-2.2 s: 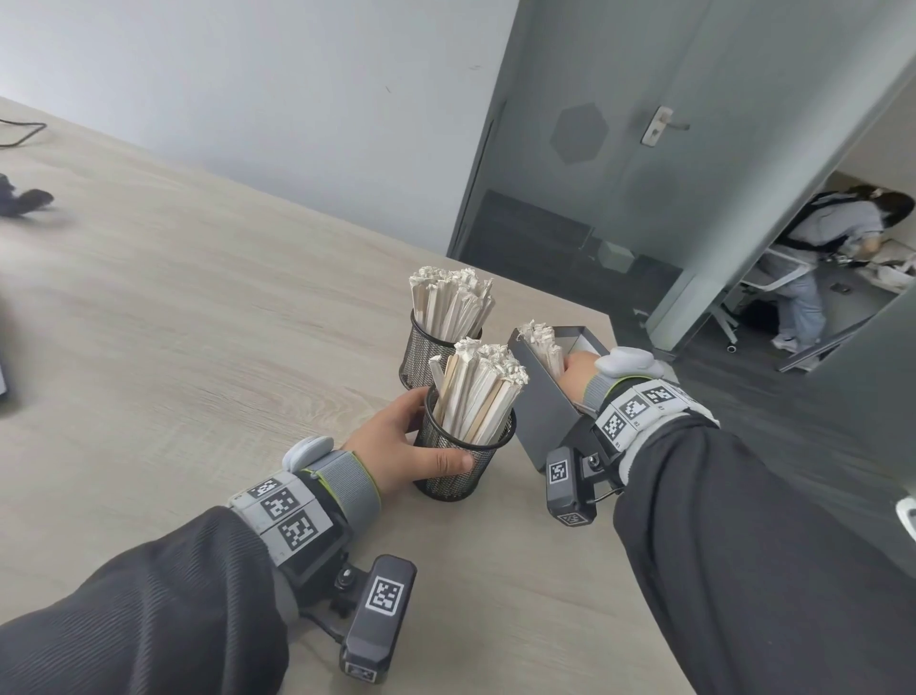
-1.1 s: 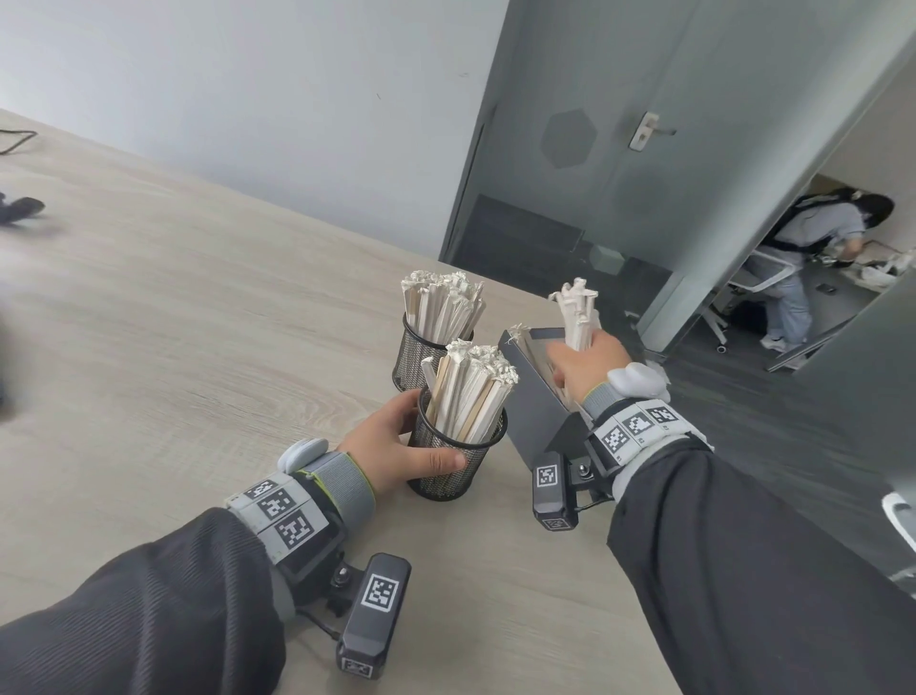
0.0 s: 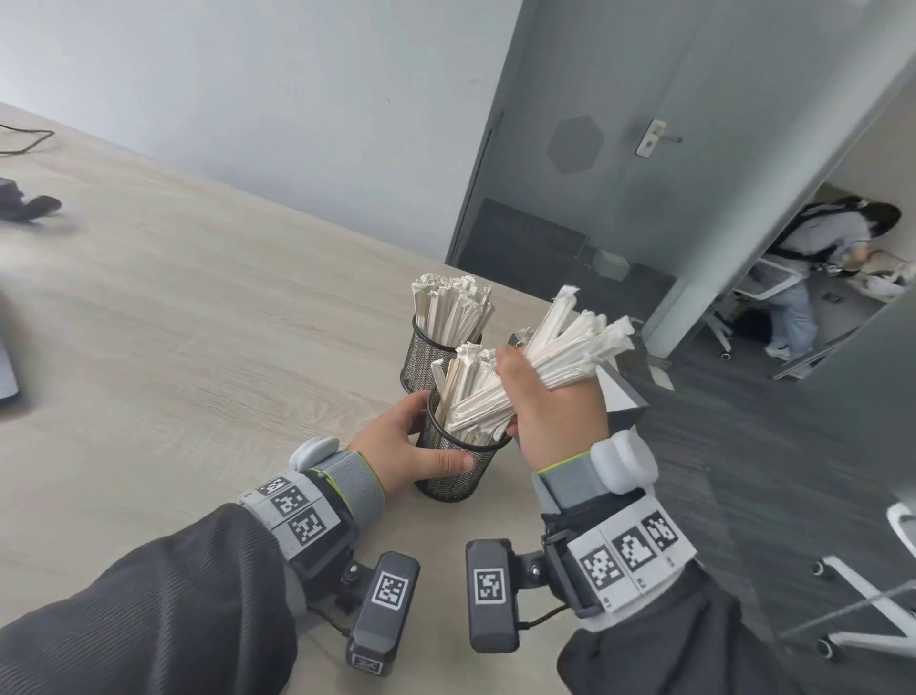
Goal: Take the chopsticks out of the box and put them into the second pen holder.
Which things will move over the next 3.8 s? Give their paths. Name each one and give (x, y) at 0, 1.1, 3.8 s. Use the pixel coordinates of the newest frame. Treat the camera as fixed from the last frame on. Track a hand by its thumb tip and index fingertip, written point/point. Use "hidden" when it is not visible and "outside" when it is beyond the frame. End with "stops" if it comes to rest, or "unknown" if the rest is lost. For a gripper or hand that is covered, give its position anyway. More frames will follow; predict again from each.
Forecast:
bundle of paper-wrapped chopsticks: (535, 373) (484, 406) hidden
right hand: (506, 342)/(507, 381) (482, 341)/(496, 296) unknown

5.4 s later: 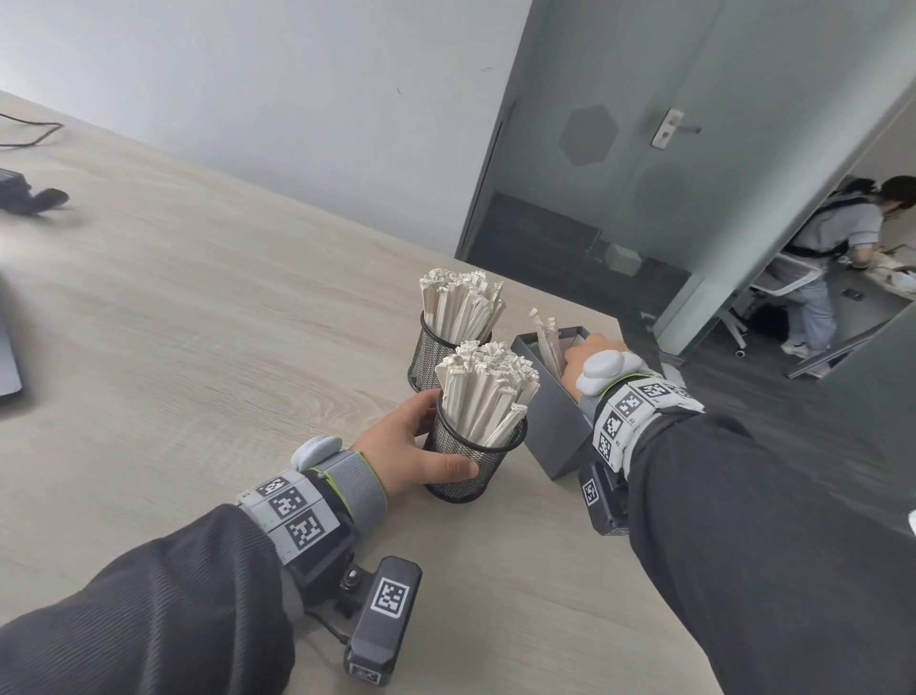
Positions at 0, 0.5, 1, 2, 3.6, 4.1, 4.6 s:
right hand: (560, 370)/(572, 364) (568, 377)/(570, 365) (551, 355)/(585, 382) (542, 386)/(549, 359) unknown

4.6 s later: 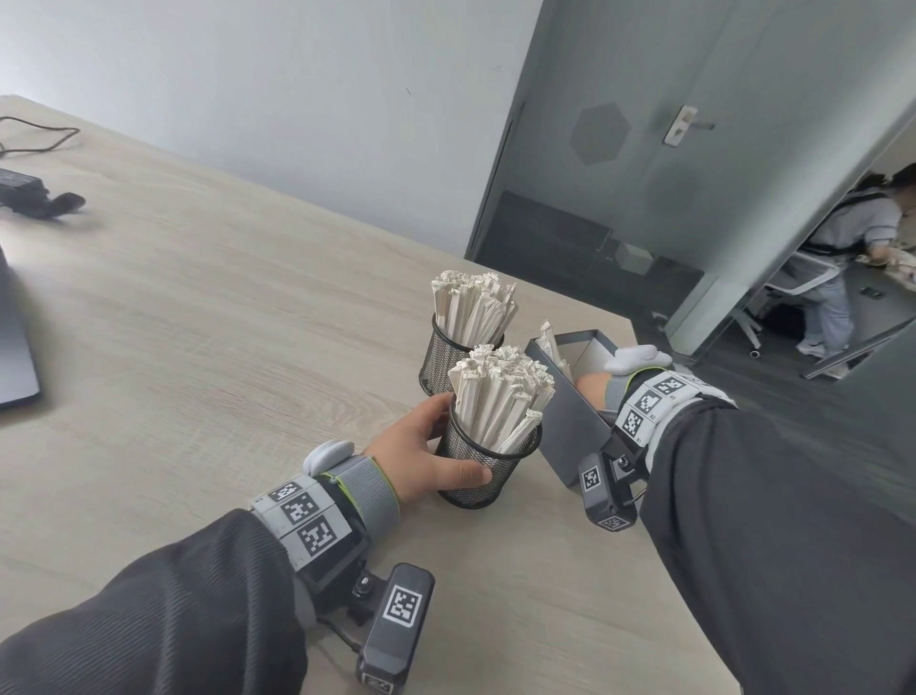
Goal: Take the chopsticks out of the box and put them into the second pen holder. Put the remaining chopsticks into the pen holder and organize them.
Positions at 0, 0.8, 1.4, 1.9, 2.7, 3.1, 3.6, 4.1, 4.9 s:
gray open box: (575, 407) (575, 407) (575, 407) (575, 407) (575, 407) (575, 407) (575, 407) (640, 425) (660, 459)
bundle of paper-wrapped chopsticks: (558, 358) (714, 310) (604, 351) (554, 378) (522, 403) hidden hidden hidden hidden
left hand: (491, 479)/(474, 399) (493, 482)/(480, 399) (501, 491)/(494, 397) (497, 492)/(488, 402) (496, 488)/(487, 402) (494, 486)/(485, 408) (502, 494)/(488, 399) (503, 492)/(486, 404) (500, 494)/(480, 399)
right hand: (585, 382)/(596, 386) (652, 307)/(632, 325) (553, 337)/(544, 361) (504, 367)/(521, 367) (517, 375)/(503, 341) (473, 423)/(463, 372) (597, 385)/(586, 376) (587, 480)/(597, 487) (599, 496)/(641, 536)

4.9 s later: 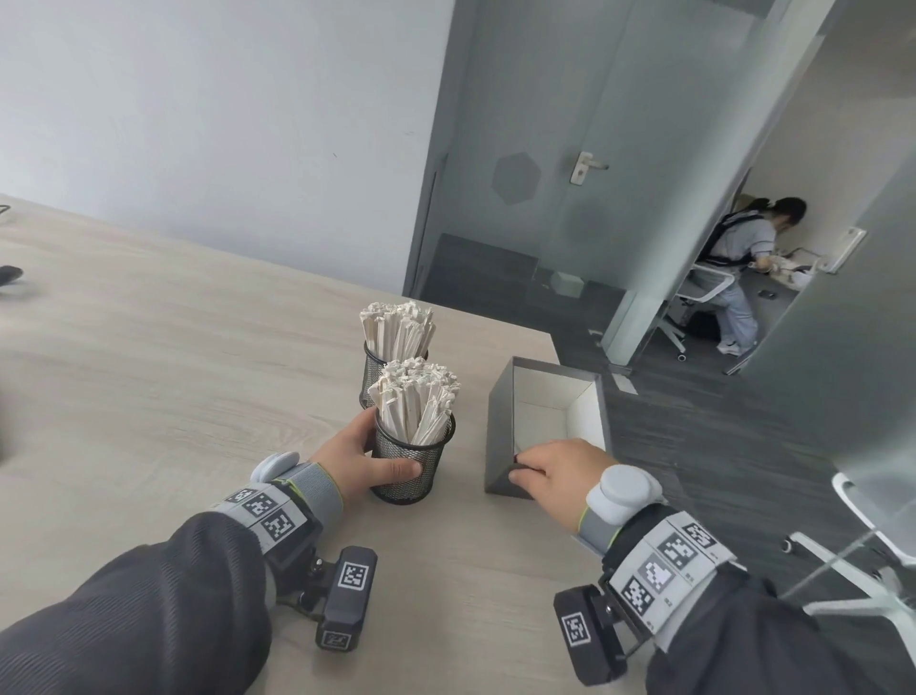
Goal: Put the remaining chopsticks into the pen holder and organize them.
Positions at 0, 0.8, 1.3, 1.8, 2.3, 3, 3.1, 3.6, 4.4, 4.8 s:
gray open box: (547, 427) (533, 456) stops
single paper-wrapped chopstick: hidden hidden hidden hidden hidden (548, 410) (548, 384) (466, 376) (442, 408) hidden
right hand: (510, 469)/(543, 493) (475, 448)/(492, 457) (467, 451)/(501, 469) (476, 401)/(512, 448) (496, 388)/(513, 455) (563, 409)/(549, 416) (554, 389)/(549, 406) (458, 380)/(456, 396) (455, 415)/(443, 383) (479, 456)/(491, 435)

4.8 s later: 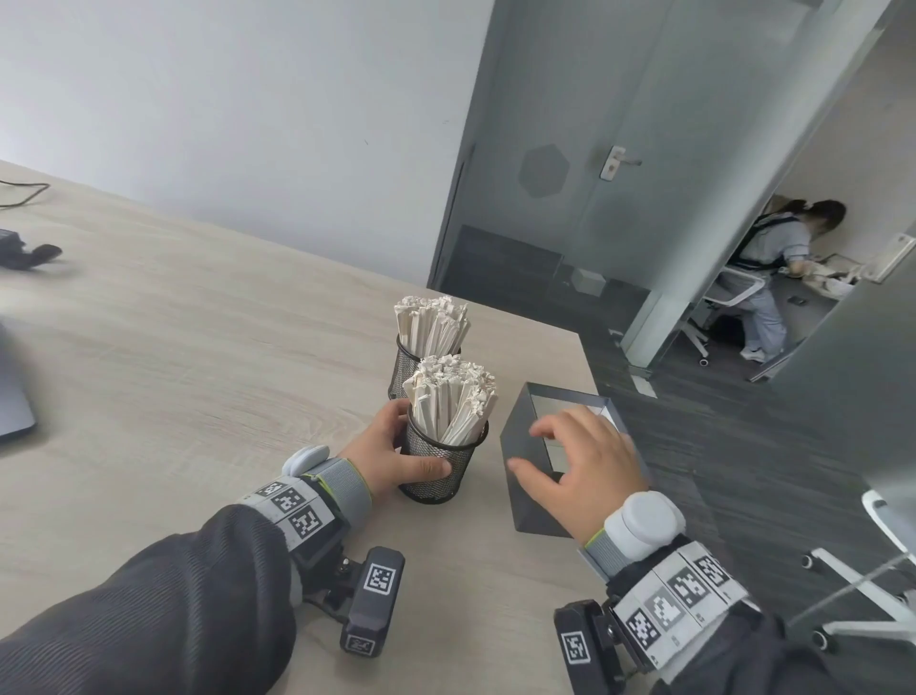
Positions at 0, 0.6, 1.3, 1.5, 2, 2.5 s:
black mesh pen holder: (439, 459) (387, 439) (373, 428) (372, 426) (385, 415) (385, 419)
black mesh pen holder: (412, 370) (412, 370) (414, 372) (424, 388) (465, 449) (487, 487)
gray open box: (572, 461) (556, 417) (569, 414) stops
left hand: (453, 479)/(431, 411) (399, 451)/(376, 390) (355, 413)/(369, 408) (361, 406)/(373, 406) (382, 394)/(398, 383) (390, 415)/(398, 394)
right hand: (517, 461)/(528, 440) (531, 410)/(520, 410) (436, 373)/(422, 358) (434, 381)/(437, 387) (455, 427)/(464, 440) (470, 445)/(462, 417)

